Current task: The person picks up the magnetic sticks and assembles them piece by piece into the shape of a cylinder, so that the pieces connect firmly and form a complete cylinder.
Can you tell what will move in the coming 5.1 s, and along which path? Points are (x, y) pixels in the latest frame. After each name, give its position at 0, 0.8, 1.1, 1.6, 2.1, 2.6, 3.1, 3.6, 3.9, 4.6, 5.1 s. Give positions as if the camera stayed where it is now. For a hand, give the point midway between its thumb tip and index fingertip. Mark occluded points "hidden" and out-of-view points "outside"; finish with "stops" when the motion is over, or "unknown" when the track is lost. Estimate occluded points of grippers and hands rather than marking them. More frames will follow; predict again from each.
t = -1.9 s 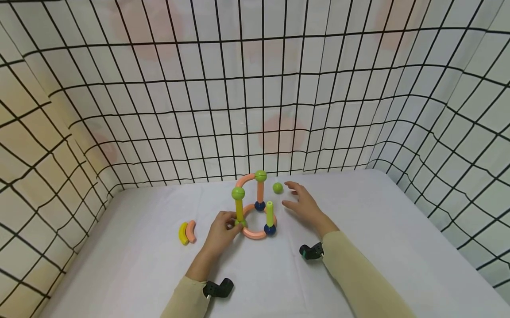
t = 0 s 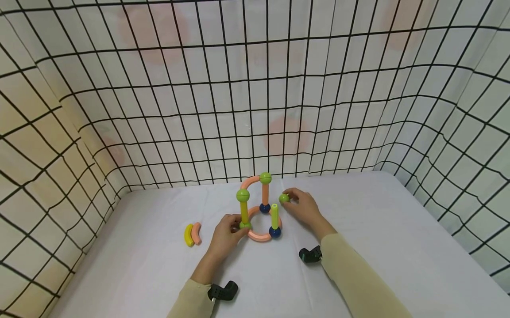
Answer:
green magnetic ball: (284, 199) (283, 192) (280, 195) (276, 200) (277, 200) (274, 201) (275, 200) (275, 200) (274, 203) stops
right hand: (286, 198) (285, 192) (282, 195) (279, 199) (280, 199) (277, 200) (279, 199) (282, 200) (288, 202) (288, 209) (286, 210)

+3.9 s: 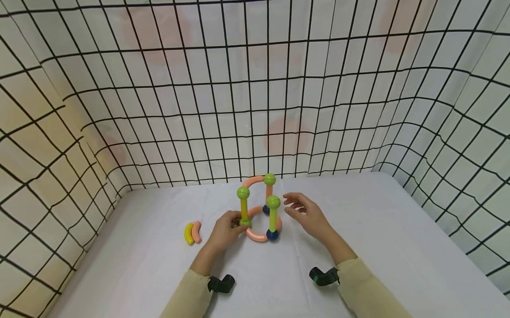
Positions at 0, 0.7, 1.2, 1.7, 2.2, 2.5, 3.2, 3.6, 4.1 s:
left hand: (251, 221) (254, 217) (255, 214) (254, 213) (242, 213) (229, 213) (199, 215) (191, 221) (189, 226)
right hand: (287, 202) (287, 209) (285, 210) (285, 211) (285, 211) (285, 212) (285, 212) (285, 212) (284, 222)

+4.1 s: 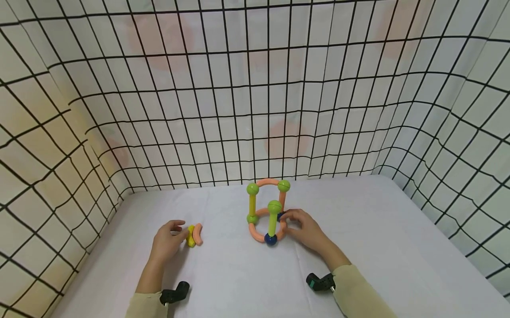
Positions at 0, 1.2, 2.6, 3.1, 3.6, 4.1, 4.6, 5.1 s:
yellow curved magnetic stick: (190, 236) (189, 236) (201, 220) (220, 216) (237, 210) (249, 207) (253, 205) (255, 204)
left hand: (190, 227) (192, 233) (204, 214) (223, 209) (240, 202) (251, 200) (254, 197) (256, 197)

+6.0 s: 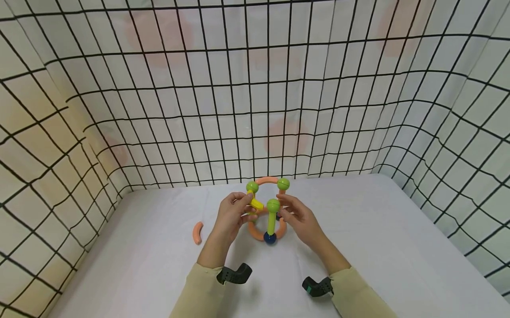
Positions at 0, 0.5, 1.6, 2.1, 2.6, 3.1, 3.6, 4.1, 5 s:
green magnetic ball: (273, 206) (271, 207) (270, 208) (270, 208) (270, 208) (270, 208) (270, 208) (264, 206) (257, 201)
yellow curved magnetic stick: (254, 202) (254, 201) (253, 201) (253, 201) (253, 201) (253, 201) (253, 201) (251, 196) (252, 186)
left hand: (255, 195) (254, 194) (249, 196) (249, 210) (261, 222) (274, 232) (276, 235) (270, 234) (263, 225)
right hand: (282, 203) (276, 206) (283, 205) (292, 204) (286, 206) (283, 208) (282, 209) (283, 210) (287, 216)

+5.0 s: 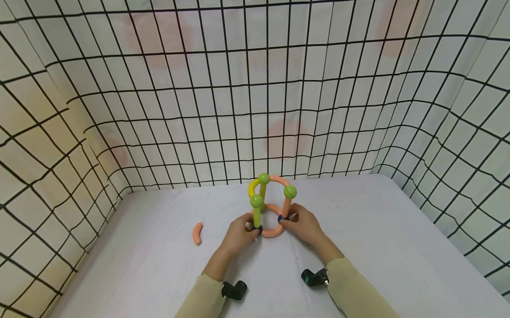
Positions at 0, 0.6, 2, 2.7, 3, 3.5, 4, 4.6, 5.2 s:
green magnetic ball: (257, 201) (254, 197) (250, 189) stops
yellow curved magnetic stick: (252, 186) (256, 183) (262, 178) stops
left hand: (263, 226) (258, 220) (247, 216) (213, 209) (202, 214) (201, 224) (201, 227) (203, 225) (206, 220)

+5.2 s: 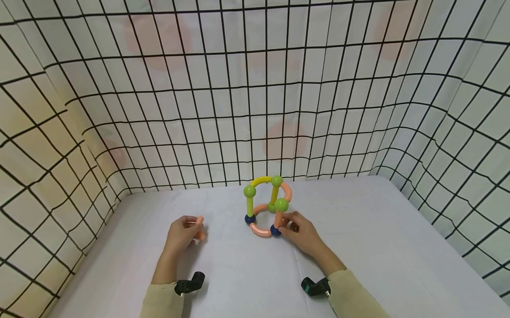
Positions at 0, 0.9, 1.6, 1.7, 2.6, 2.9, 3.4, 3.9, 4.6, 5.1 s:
pink curved magnetic stick: (199, 229) (219, 220) (239, 217) (241, 216) (257, 206) (259, 204) stops
left hand: (205, 221) (223, 212) (240, 209) (243, 208) (257, 199) (258, 197) (258, 196) (258, 196) (246, 204) (252, 209)

